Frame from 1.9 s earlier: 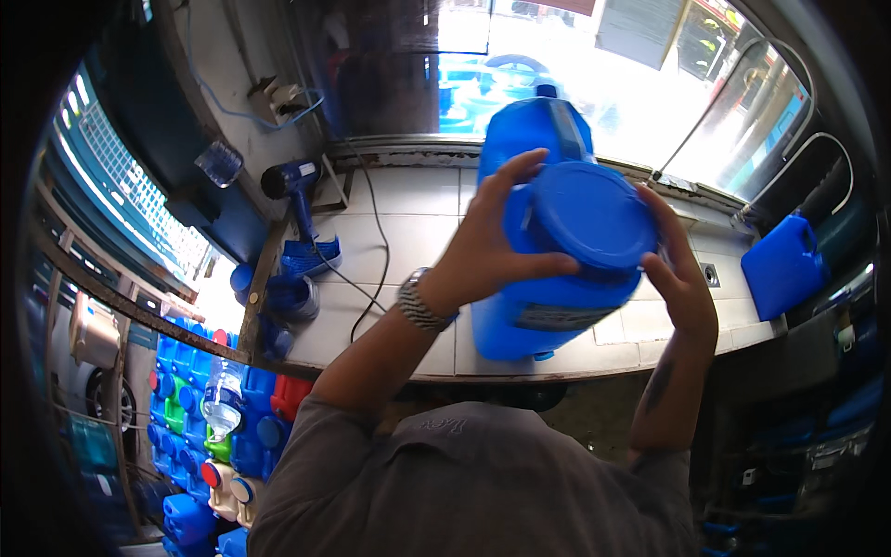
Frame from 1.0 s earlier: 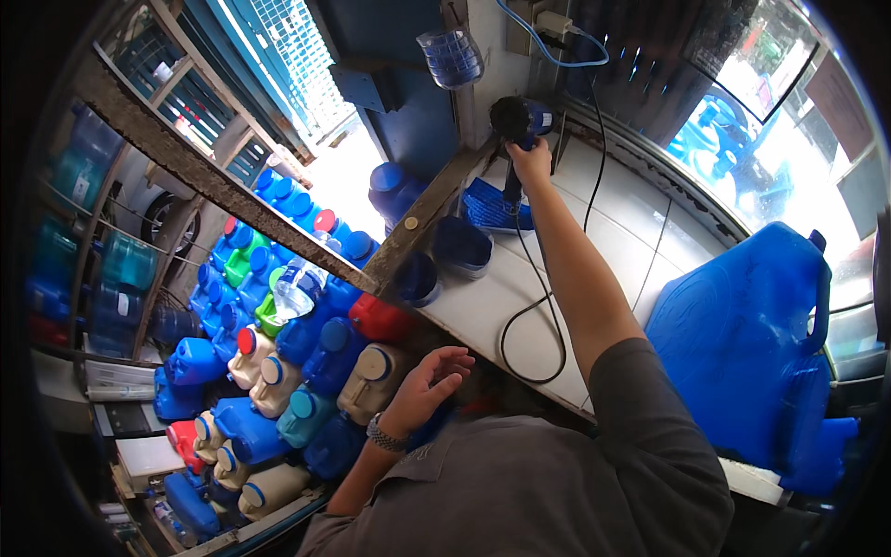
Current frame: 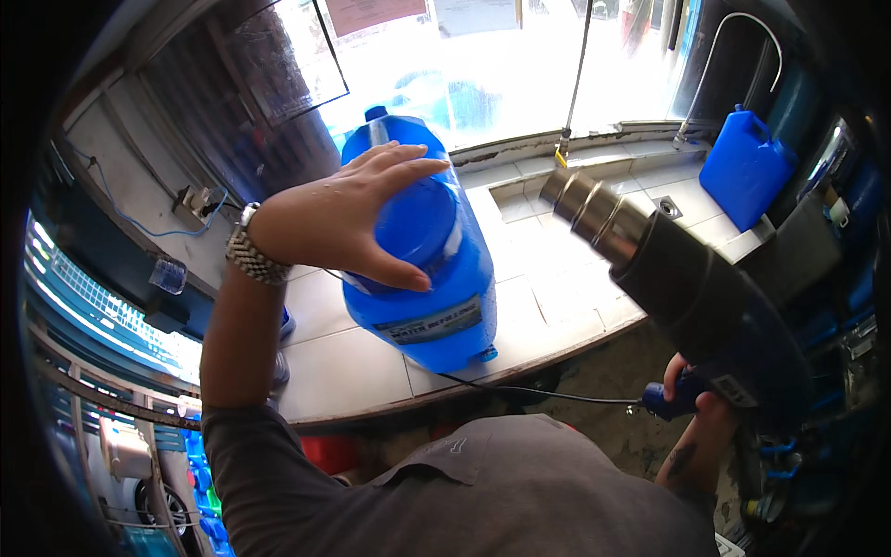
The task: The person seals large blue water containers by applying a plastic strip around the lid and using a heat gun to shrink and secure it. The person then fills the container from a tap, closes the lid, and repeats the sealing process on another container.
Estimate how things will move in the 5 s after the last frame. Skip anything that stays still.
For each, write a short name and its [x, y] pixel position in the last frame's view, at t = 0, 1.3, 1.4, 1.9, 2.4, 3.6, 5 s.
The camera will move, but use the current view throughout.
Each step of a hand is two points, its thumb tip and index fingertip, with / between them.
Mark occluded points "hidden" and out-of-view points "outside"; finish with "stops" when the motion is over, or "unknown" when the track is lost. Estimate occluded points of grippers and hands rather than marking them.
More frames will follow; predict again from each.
dark blue corded heat gun: [696, 306] [665, 295] [662, 300] [656, 321] [676, 352] [662, 414] [724, 402]
left hand: [415, 298]/[438, 169] [397, 281]/[406, 166] [384, 239]/[383, 148] [295, 211]/[342, 171] [377, 301]/[400, 157] [258, 201]/[307, 172] [413, 273]/[465, 154]
right hand: [700, 411]/[708, 343] [672, 358]/[643, 329] [673, 361]/[643, 332] [673, 385]/[645, 344] [687, 384]/[656, 350] [730, 474]/[745, 390] [779, 426]/[773, 341]

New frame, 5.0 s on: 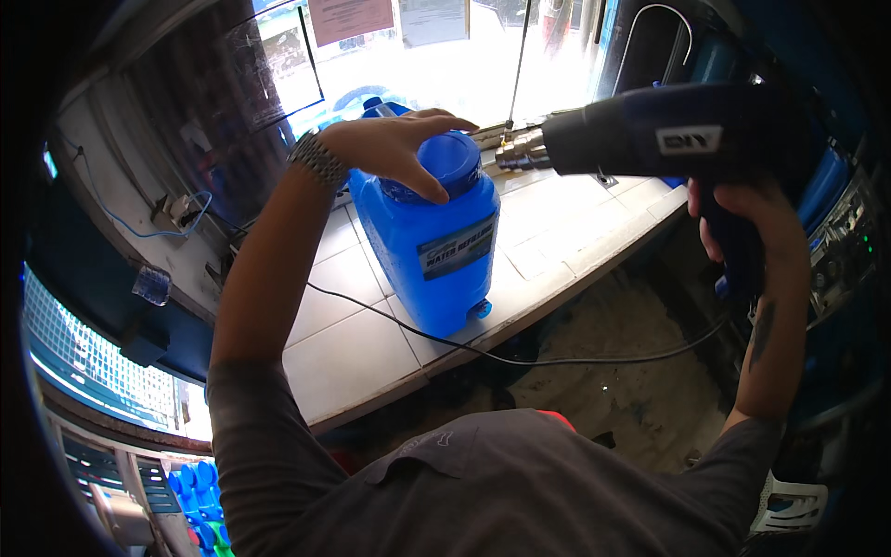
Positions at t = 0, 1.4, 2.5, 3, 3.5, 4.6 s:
dark blue corded heat gun: [668, 136] [718, 218] [650, 307] [648, 306] [634, 328] [690, 273]
left hand: [445, 200]/[468, 118] [477, 180]/[462, 129] [489, 152]/[478, 121] [492, 163]/[458, 122] [475, 190]/[468, 135] [437, 194]/[454, 146]
right hand: [719, 187]/[697, 166] [762, 288]/[734, 248] [660, 371]/[644, 340] [658, 382]/[642, 346] [659, 389]/[652, 348] [698, 338]/[682, 306]

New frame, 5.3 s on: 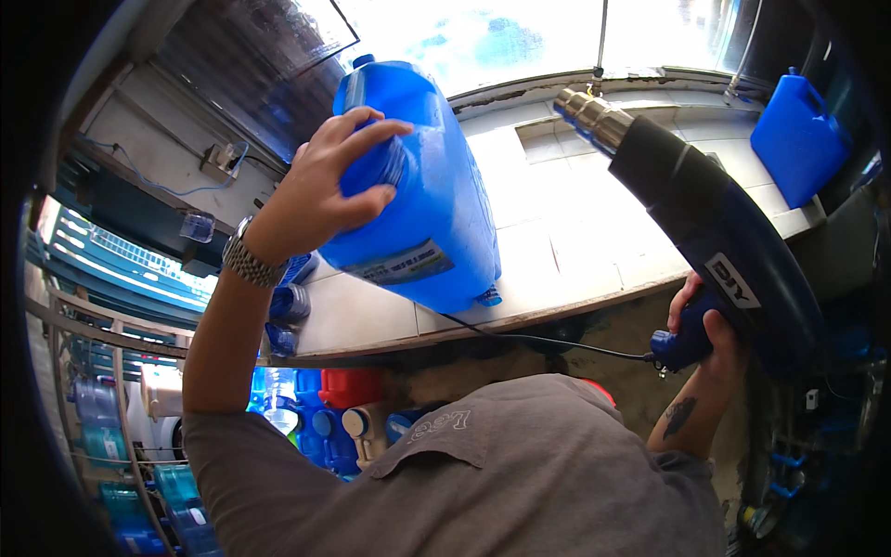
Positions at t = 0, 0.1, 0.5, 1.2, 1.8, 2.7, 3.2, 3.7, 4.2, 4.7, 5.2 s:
dark blue corded heat gun: [710, 230] [697, 219] [669, 183] [640, 162] [628, 170] [627, 168] [620, 173] [648, 192] [630, 175] [637, 174] [638, 179]
left hand: [384, 201]/[398, 131] [367, 219]/[400, 146] [372, 150]/[300, 155] [369, 219]/[353, 130] [368, 222]/[360, 128] [378, 229]/[370, 139] [380, 201]/[344, 131] [381, 218]/[385, 148] [397, 174]/[310, 158] [391, 234]/[386, 139] [371, 256]/[403, 135]
right hand: [711, 315]/[696, 269] [705, 293]/[690, 252] [690, 235]/[664, 209] [657, 203]/[635, 193] [639, 210]/[624, 203] [632, 208]/[619, 201] [625, 217]/[611, 209] [650, 231]/[639, 224] [638, 213]/[625, 204] [635, 213]/[627, 205] [632, 228]/[625, 219]

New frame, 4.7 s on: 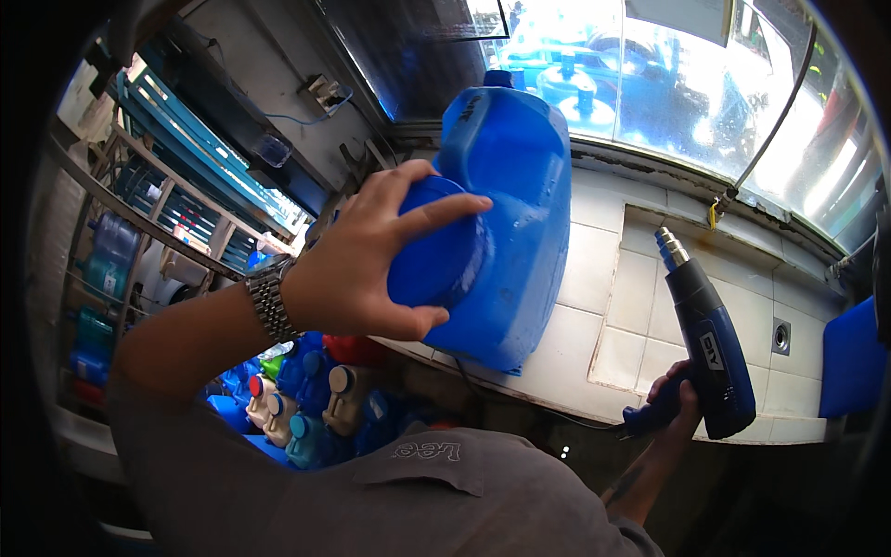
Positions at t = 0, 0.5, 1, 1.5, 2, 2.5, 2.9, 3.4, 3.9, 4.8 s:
dark blue corded heat gun: [710, 341] [706, 358] [715, 342] [710, 355] [718, 387] outside outside [708, 442] [187, 283] outside
left hand: [434, 319]/[477, 209] [404, 330]/[496, 224] [508, 227]/[424, 168] [454, 253]/[439, 182] [426, 209]/[448, 141] [354, 234]/[396, 161] [374, 261]/[392, 179] [382, 290]/[381, 204] [375, 311]/[367, 226] [382, 355]/[363, 283]
right hand: [684, 381]/[683, 363] [669, 403]/[671, 383] [693, 388]/[688, 368] [688, 390]/[682, 375] [671, 456]/[672, 412] outside outside unknown

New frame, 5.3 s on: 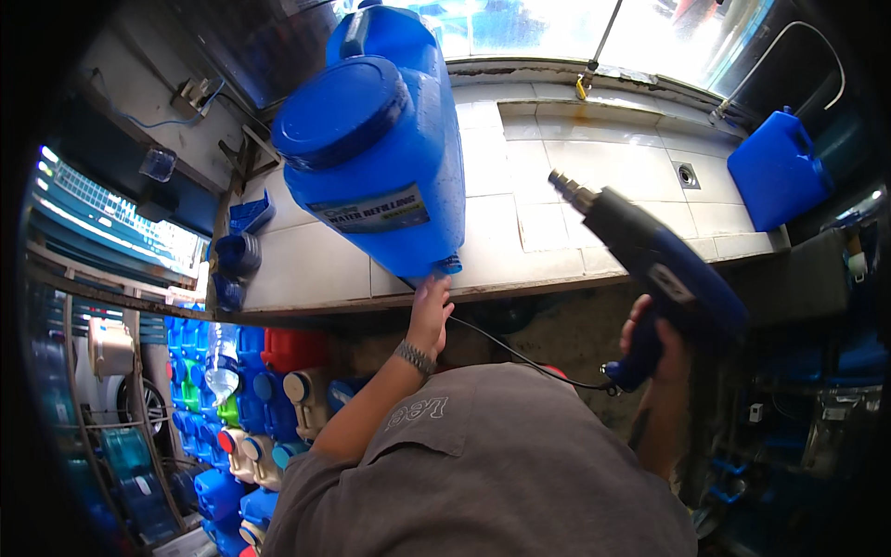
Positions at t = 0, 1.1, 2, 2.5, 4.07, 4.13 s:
dark blue corded heat gun: [657, 267] [568, 294] [559, 307] [391, 301] [227, 157] [227, 157]
left hand: [444, 278]/[437, 272] [423, 256]/[431, 260] [416, 266]/[431, 261] [359, 325]/[353, 324] [314, 329]/[313, 319] [319, 334]/[318, 324]
right hand: [659, 325]/[636, 303] [568, 337]/[562, 310] [561, 343]/[553, 315] [412, 328]/[392, 306] outside outside/[400, 9]

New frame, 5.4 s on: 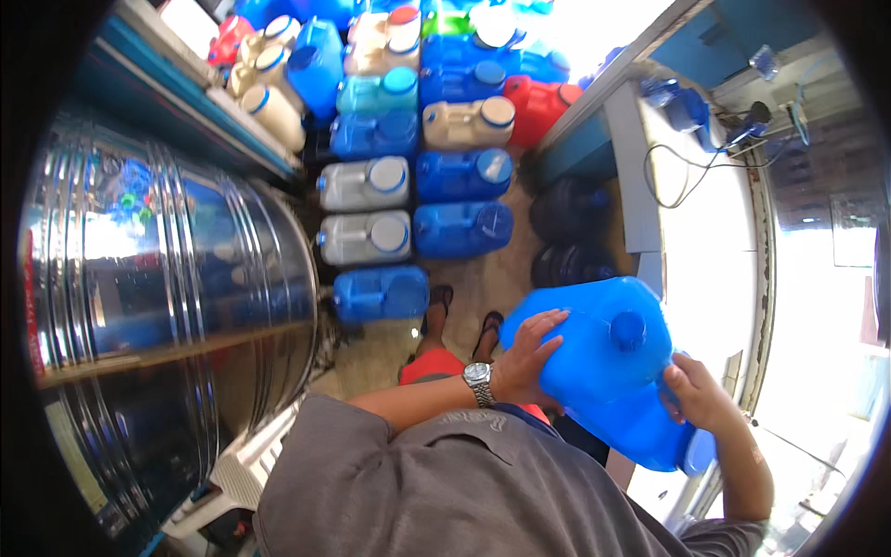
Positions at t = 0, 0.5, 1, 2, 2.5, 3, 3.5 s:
large blue water container with label: [613, 369] [503, 352] [493, 316] [485, 281] [485, 281] [485, 281] hidden
left hand: [563, 403]/[567, 335] [390, 424]/[376, 407] [379, 479]/[372, 472] [375, 329]/[372, 324] [471, 339]/[465, 323] [618, 350]/[623, 347] [712, 196]/[716, 195]
right hand: [660, 367]/[657, 383] [482, 360]/[496, 362] [464, 333]/[479, 328] [577, 399]/[574, 396] [584, 424]/[580, 422] [626, 416]/[619, 403] [662, 384]/[656, 374]

